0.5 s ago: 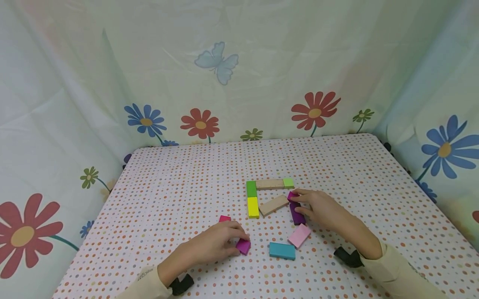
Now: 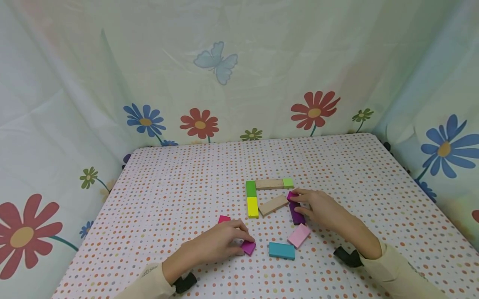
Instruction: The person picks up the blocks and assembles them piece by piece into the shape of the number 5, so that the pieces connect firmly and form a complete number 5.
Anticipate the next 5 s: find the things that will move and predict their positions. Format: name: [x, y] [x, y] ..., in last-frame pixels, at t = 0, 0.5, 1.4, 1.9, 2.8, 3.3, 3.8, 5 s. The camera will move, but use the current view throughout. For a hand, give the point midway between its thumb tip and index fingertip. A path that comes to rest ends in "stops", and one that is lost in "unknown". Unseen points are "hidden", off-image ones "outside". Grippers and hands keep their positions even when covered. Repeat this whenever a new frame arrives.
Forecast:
magenta square block: [248, 247] [257, 249] stops
red-pink square block: [224, 220] [224, 220] [224, 220] [224, 220] [224, 221] [233, 227] [245, 237] hidden
left hand: [261, 249] [269, 250] [269, 244] [248, 228] [237, 223] [245, 229] [259, 239] unknown

